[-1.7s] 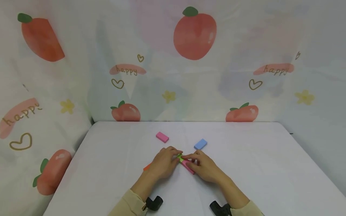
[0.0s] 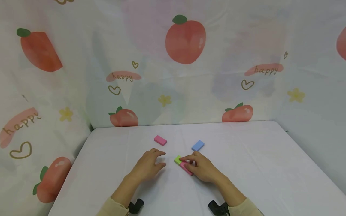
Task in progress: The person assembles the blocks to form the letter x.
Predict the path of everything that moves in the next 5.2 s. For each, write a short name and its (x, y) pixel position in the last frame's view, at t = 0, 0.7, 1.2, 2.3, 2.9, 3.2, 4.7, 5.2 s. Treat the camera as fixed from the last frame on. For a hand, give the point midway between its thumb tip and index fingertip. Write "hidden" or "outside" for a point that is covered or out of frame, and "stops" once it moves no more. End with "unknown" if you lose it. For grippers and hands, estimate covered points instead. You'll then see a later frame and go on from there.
orange rectangular block: (150, 168) (150, 168) (150, 168) (152, 169) (153, 170) (155, 170) (159, 170) (161, 170)
left hand: (172, 159) (166, 162) (162, 165) (159, 170) (161, 171) (162, 171) (167, 172) (169, 171)

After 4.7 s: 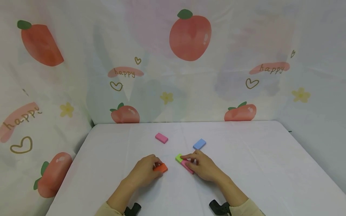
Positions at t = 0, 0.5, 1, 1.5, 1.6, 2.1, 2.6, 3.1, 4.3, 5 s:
orange rectangular block: (161, 169) (163, 168) (164, 168) (166, 168) (166, 168) (167, 168) (169, 167) (170, 167) (172, 165) (173, 164)
left hand: (168, 170) (170, 169) (171, 169) (174, 169) (174, 169) (175, 168) (176, 168) (177, 167) (179, 165) (179, 164)

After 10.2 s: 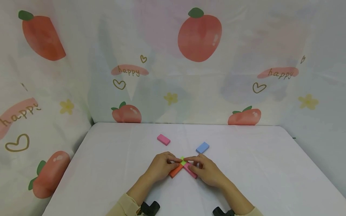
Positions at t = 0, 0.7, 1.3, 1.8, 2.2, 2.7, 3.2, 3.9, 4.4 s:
right hand: (192, 163) (196, 159) (201, 154) (205, 151) (208, 147) (209, 145) (209, 147) stops

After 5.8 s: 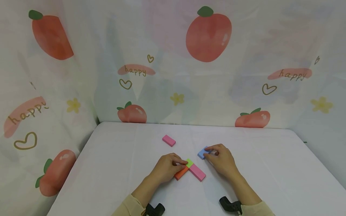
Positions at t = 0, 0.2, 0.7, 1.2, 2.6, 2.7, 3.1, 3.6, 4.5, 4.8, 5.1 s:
blue rectangular block: (204, 153) (203, 153) (202, 154) (201, 154) (198, 155) (198, 155) (197, 156) stops
right hand: (211, 152) (211, 152) (210, 153) (208, 153) (205, 155) (205, 155) (204, 155) (203, 155) stops

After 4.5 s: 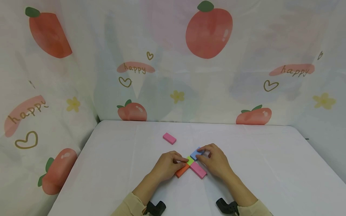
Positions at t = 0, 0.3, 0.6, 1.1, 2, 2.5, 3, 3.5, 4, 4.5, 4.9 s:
right hand: (203, 154) (202, 154) (202, 154) (202, 154) (202, 154) (202, 154) (202, 153) (201, 154) (199, 160) (198, 163) (198, 163)

